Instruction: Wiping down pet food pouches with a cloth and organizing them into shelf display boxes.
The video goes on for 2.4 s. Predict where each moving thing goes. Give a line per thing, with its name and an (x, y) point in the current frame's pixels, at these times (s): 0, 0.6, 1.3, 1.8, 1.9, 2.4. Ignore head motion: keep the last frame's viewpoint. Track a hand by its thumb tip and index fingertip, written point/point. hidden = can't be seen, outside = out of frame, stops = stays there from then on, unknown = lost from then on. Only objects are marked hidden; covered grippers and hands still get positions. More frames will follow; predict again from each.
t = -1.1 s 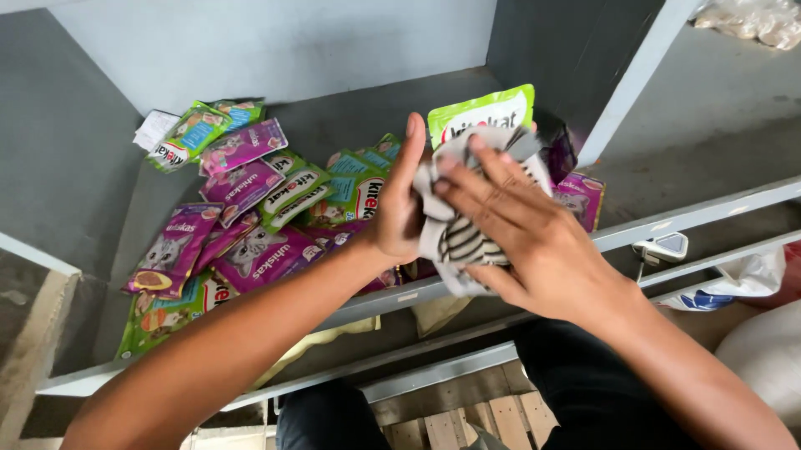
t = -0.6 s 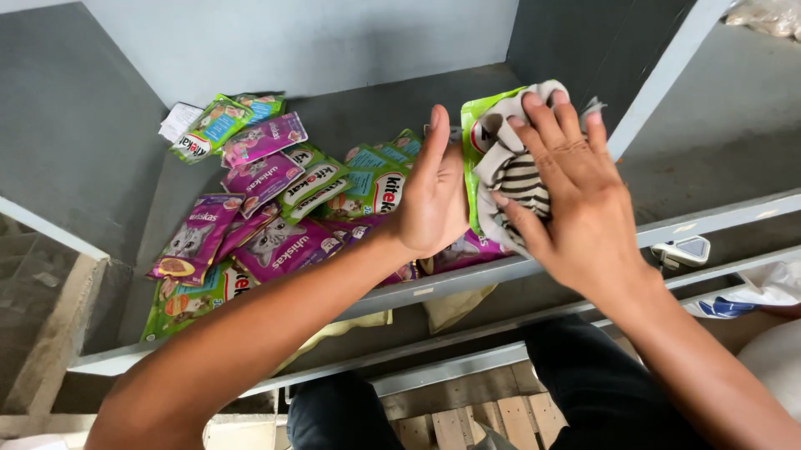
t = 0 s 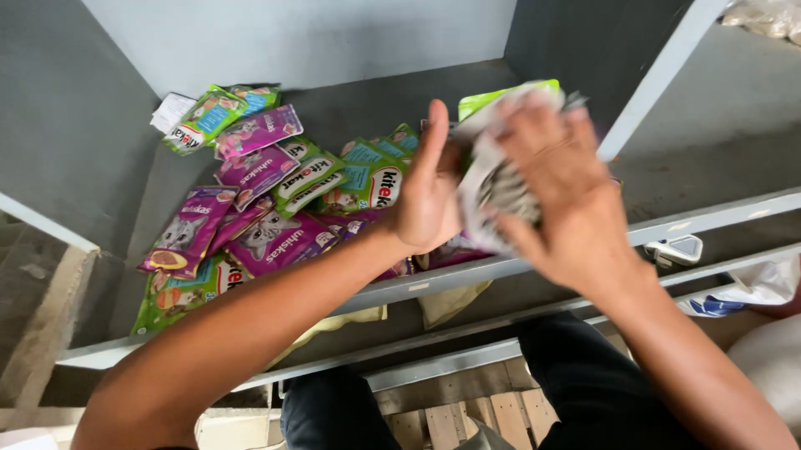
green Kitekat pouch: (513, 153) (493, 137) (501, 144) (505, 145) (501, 160) (513, 154)
grey striped cloth: (511, 172) (506, 196) (518, 170) (492, 193) (506, 171) (501, 185)
left hand: (437, 110)/(522, 121) (420, 103)/(502, 102) (434, 101)/(518, 99) (437, 108)/(508, 123) (439, 110)/(518, 117) (443, 106)/(523, 122)
right hand: (487, 212)/(498, 134) (488, 219)/(492, 148) (494, 200)/(511, 124) (480, 233)/(477, 151) (491, 210)/(494, 131) (490, 221)/(484, 142)

